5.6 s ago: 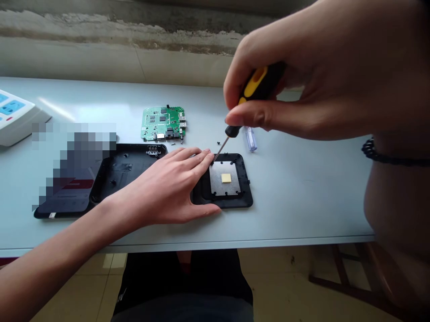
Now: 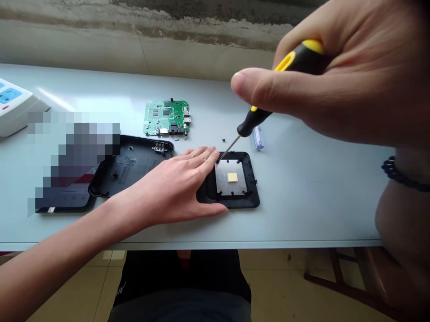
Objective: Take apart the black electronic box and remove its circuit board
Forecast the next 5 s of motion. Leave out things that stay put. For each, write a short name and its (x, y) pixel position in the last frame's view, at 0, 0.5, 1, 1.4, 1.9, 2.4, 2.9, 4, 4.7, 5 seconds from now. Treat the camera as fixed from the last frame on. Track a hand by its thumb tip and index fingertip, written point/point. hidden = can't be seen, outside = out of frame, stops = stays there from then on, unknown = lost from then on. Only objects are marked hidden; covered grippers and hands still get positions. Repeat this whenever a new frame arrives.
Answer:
black and yellow screwdriver: hidden hidden (257, 97) (254, 100) (251, 97) (253, 109) (244, 106) (246, 118) (256, 108) (262, 104)
left hand: (224, 208)/(219, 151) (225, 207)/(218, 151) (223, 208)/(218, 152) (223, 208)/(218, 150) (222, 207)/(218, 153) (220, 209)/(216, 152) (222, 208)/(217, 160) (223, 210)/(216, 153) stops

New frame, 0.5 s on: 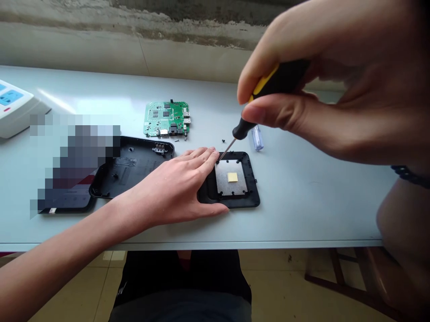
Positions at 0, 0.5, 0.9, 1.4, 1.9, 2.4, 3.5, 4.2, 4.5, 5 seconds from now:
black and yellow screwdriver: hidden (256, 99) (253, 102) (251, 99) (252, 110) (244, 108) (246, 120) (255, 110) (261, 106) (254, 114)
left hand: (225, 207)/(218, 152) (223, 208)/(218, 152) (223, 208)/(218, 151) (222, 208)/(218, 154) (221, 209)/(216, 152) (222, 208)/(217, 161) (223, 210)/(216, 154) stops

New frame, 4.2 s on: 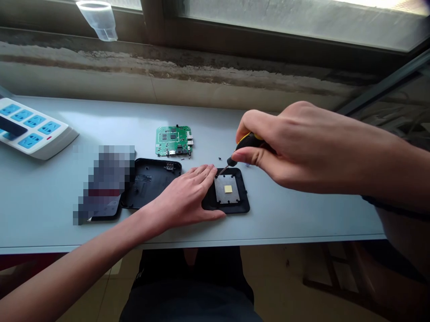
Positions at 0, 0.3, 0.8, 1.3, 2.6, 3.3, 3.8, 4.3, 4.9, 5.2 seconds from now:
right hand: (234, 154)/(250, 150) (220, 145)/(265, 152) (238, 159)/(243, 160) (220, 142)/(260, 148) (240, 161)/(242, 158) (241, 155)/(245, 151) (223, 148)/(247, 156) (238, 153)/(248, 149) (220, 143)/(246, 151) (232, 149)/(230, 139)

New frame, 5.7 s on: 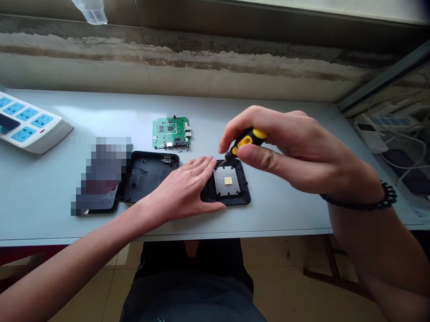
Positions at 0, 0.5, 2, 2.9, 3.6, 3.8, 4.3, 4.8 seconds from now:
black and yellow screwdriver: (242, 145) (234, 132) (233, 131) (233, 137) (233, 125) (239, 127) (239, 138) (237, 134)
right hand: (234, 151)/(227, 151) (214, 142)/(222, 138) (221, 137)/(223, 134) (234, 145)/(217, 126) (213, 133)/(228, 128) (221, 137)/(223, 118) (241, 140)/(233, 133) (237, 137)/(224, 137)

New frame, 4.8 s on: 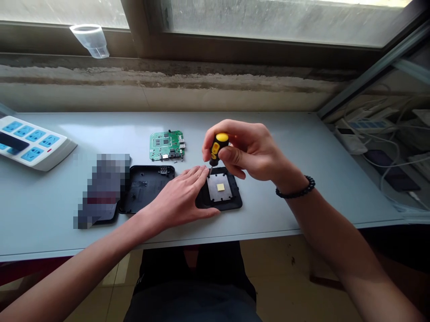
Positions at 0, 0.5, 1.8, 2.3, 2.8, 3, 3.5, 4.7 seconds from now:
black and yellow screwdriver: (217, 150) (219, 144) (219, 142) (245, 132) (252, 123) (254, 123) (252, 125) (249, 127)
left hand: (217, 212)/(207, 168) (218, 212)/(207, 168) (217, 210)/(209, 175) (220, 213)/(207, 167) (204, 162)/(209, 156) (207, 158)/(213, 154) (209, 156)/(211, 162) (213, 163)/(210, 160)
right hand: (216, 153)/(208, 152) (209, 155)/(213, 141) (204, 144)/(204, 135) (238, 112)/(243, 116) (259, 99)/(263, 105) (258, 98)/(264, 106) (256, 98)/(260, 108) (260, 101)/(264, 110)

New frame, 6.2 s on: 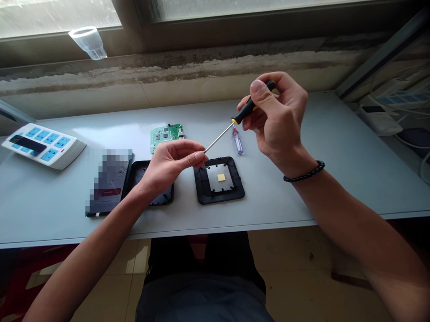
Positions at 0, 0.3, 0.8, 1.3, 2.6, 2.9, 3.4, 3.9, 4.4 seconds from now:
black and yellow screwdriver: (243, 113) (242, 116) (243, 121) (235, 140) (241, 149) (241, 149) (242, 149) (242, 143) (243, 143)
small black screw: (204, 153) (206, 156) (222, 177) (227, 187) stops
left hand: (207, 154)/(205, 152) (209, 159)/(205, 155) (222, 181)/(223, 175) (225, 188)/(228, 188) (225, 187)/(226, 188) (225, 188)/(226, 188) (225, 187)/(227, 187) (224, 186)/(227, 188) (221, 185)/(226, 186)
right hand: (249, 80)/(256, 92) (245, 83)/(253, 94) (239, 107)/(239, 100) (222, 154)/(220, 138) (230, 163)/(230, 155) (230, 165)/(230, 156) (228, 163)/(230, 156) (228, 156)/(230, 148) (228, 156)/(232, 150)

